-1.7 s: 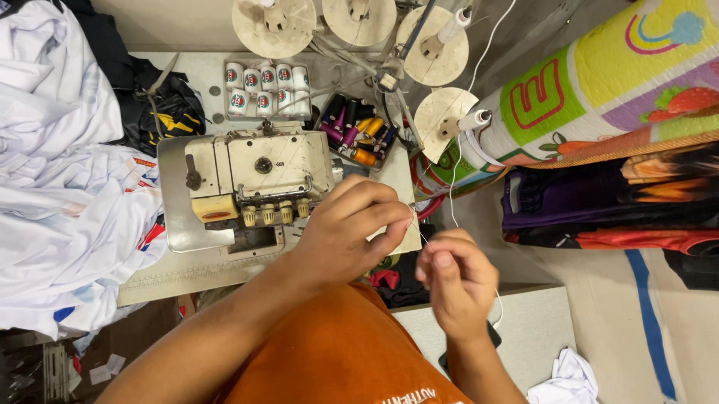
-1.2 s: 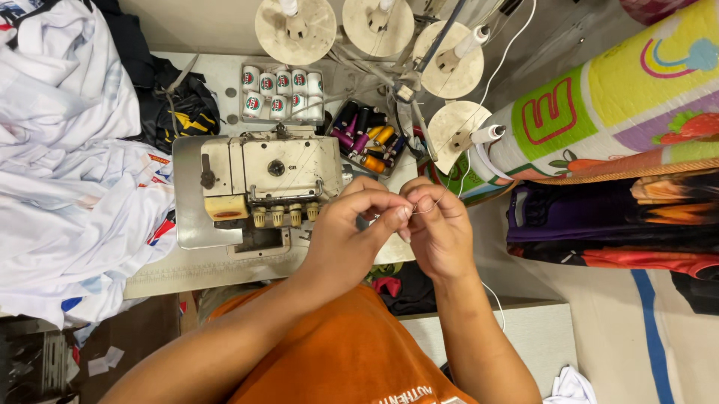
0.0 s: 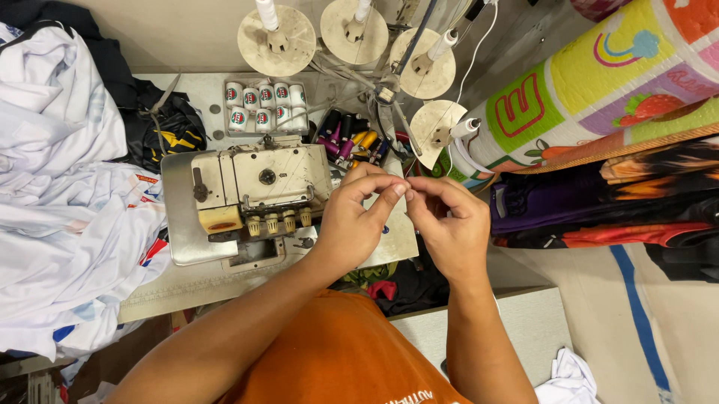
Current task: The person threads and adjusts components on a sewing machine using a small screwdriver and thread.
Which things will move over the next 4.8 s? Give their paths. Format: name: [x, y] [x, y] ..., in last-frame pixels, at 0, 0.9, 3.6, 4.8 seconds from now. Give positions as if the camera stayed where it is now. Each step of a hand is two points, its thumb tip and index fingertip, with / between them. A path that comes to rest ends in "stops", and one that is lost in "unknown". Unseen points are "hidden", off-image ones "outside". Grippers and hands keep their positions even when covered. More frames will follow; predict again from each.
white sewing thread: [407, 187] [425, 232] hidden hidden
left hand: [400, 186]/[406, 185] [434, 197]/[440, 199] [127, 349]/[125, 355] [129, 291]/[125, 285]
right hand: [408, 190]/[407, 182] [422, 261]/[418, 264] [226, 313]/[225, 304] [329, 183]/[330, 169]

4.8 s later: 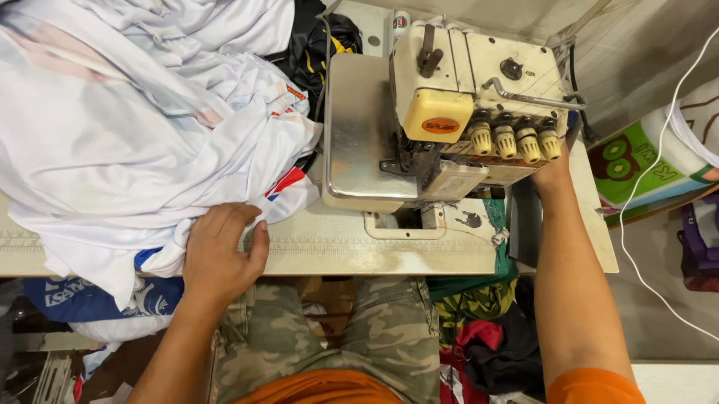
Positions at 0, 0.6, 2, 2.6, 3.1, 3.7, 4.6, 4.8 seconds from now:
metal tweezers on a gray cord: [331, 8] [331, 8] [331, 8] [331, 8] hidden hidden hidden [393, 306]
metal presser foot with swing arm: [394, 166] hidden [401, 159] [355, 144] [336, 134] stops
left hand: [263, 224]/[261, 212] [389, 155]/[393, 135] [395, 153]/[400, 149] [357, 144]/[359, 139] [336, 9]/[332, 12] outside unknown
right hand: [548, 132]/[544, 116] [542, 134]/[549, 105] [402, 50]/[448, 40] [410, 38]/[439, 34] [526, 135]/[517, 130] [456, 258]/[444, 257] [395, 294]/[361, 269] [373, 305]/[349, 302]

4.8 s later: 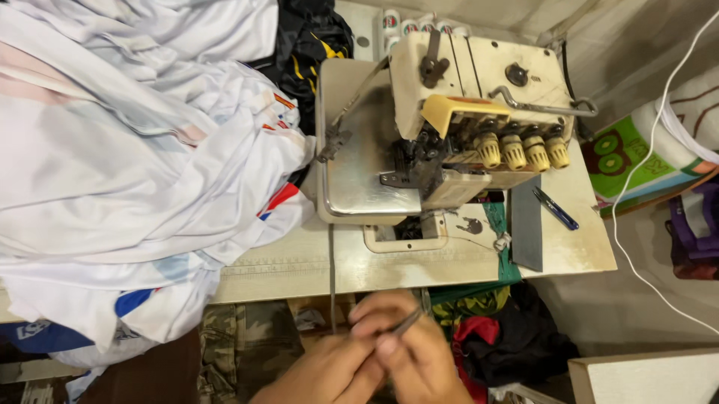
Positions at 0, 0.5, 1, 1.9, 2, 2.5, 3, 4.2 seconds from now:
metal tweezers on a gray cord: [403, 325] [439, 187] [434, 171] [430, 174] [430, 173] [463, 229] [460, 237] [460, 237]
blue thread snips: [556, 209] [556, 209] [556, 209] [556, 209] [556, 209] [556, 209] [550, 206] [451, 202]
left hand: [387, 360]/[394, 347] [339, 238]/[357, 233] [333, 246]/[352, 244] [401, 158]/[400, 157] [407, 156]/[400, 158] [400, 165]/[410, 168] [397, 162]/[402, 165] [386, 162]/[397, 164]
right hand: [391, 338]/[362, 331] [445, 209]/[444, 194] [445, 192]/[445, 179] [444, 188]/[438, 174] [444, 187]/[437, 172] [468, 241]/[463, 225] [559, 217]/[554, 199] [451, 215]/[458, 198]

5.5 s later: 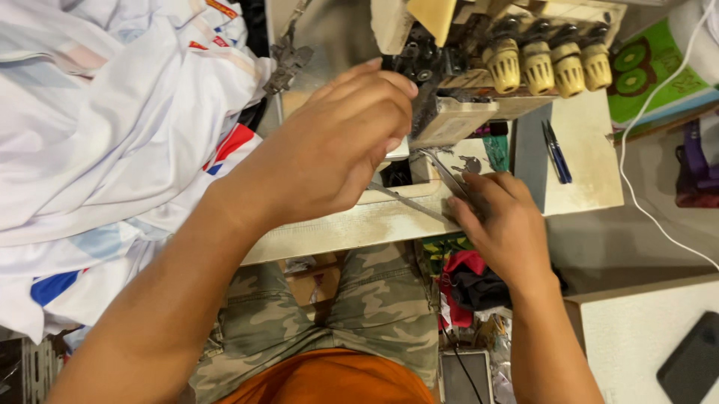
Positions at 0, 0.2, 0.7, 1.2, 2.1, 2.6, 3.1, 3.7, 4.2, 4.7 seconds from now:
metal tweezers on a gray cord: [449, 180] [448, 179] [482, 112] [469, 103] [458, 104] [465, 100] [460, 100] [460, 104] [463, 104] [473, 103]
white sewing thread: hidden hidden [385, 114] [371, 111] [345, 130] [318, 128] [316, 135] [313, 135] [308, 142] [302, 146]
left hand: [380, 137]/[393, 142] [376, 114]/[389, 120] [336, 144]/[364, 139] [343, 127]/[353, 138] [313, 149]/[318, 164] [273, 144]/[284, 155] [270, 166]/[280, 174] [252, 189]/[263, 193] [238, 204]/[246, 210] [216, 221]/[224, 229]
right hand: [456, 201]/[466, 178] [460, 195]/[465, 184] [503, 146]/[493, 98] [495, 132]/[477, 87] [482, 133]/[463, 91] [489, 135]/[474, 92] [484, 132]/[470, 94] [486, 137]/[472, 95] [489, 142]/[476, 100] [496, 141]/[482, 95]

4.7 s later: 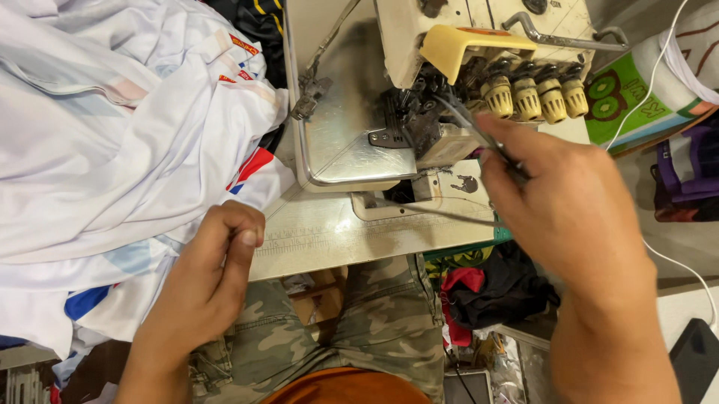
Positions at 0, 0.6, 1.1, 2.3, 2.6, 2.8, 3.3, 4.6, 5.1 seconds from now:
metal tweezers on a gray cord: [476, 129] [480, 129] [477, 131] [467, 142] [466, 149] [485, 135] [489, 141] [470, 140] [478, 131]
white sewing thread: [326, 166] [322, 170] [315, 177] [302, 189] [296, 196] [289, 203] [289, 203] [277, 212] [261, 216]
left hand: [249, 233]/[254, 240] [244, 245]/[248, 253] [235, 257]/[240, 263] [210, 269]/[215, 273] [202, 283]/[207, 288] [197, 286]/[196, 297] [190, 289]/[190, 298] [156, 296]/[147, 309] [111, 334]/[103, 339]
right hand: [495, 161]/[482, 122] [497, 160]/[485, 120] [493, 160]/[480, 121] [486, 173]/[472, 133] [480, 177]/[467, 135] [497, 171]/[481, 136] [506, 170]/[494, 130] [487, 171]/[469, 137] [496, 164]/[481, 132]

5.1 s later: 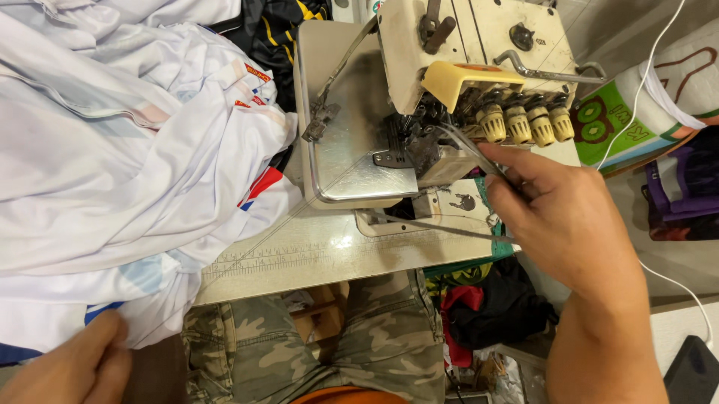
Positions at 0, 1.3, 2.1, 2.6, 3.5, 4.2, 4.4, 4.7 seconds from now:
metal tweezers on a gray cord: [477, 154] [485, 163] [460, 217] [465, 246] [467, 148] [462, 152] [468, 152] [476, 164]
white sewing thread: [270, 232] hidden hidden hidden [422, 177] [414, 179] [410, 190] [400, 206]
left hand: [122, 348]/[114, 352] [400, 160]/[400, 173] [372, 274]/[387, 261] [398, 316]/[413, 310] [402, 186]/[415, 187] [390, 189]/[405, 197] [385, 204]/[398, 211] [367, 222]/[384, 227]
right hand: [495, 184]/[480, 155] [503, 192]/[492, 153] [437, 225]/[430, 213] [429, 260]/[409, 260] [471, 174]/[486, 157] [468, 171]/[459, 148] [477, 173]/[471, 149] [471, 178]/[464, 156]

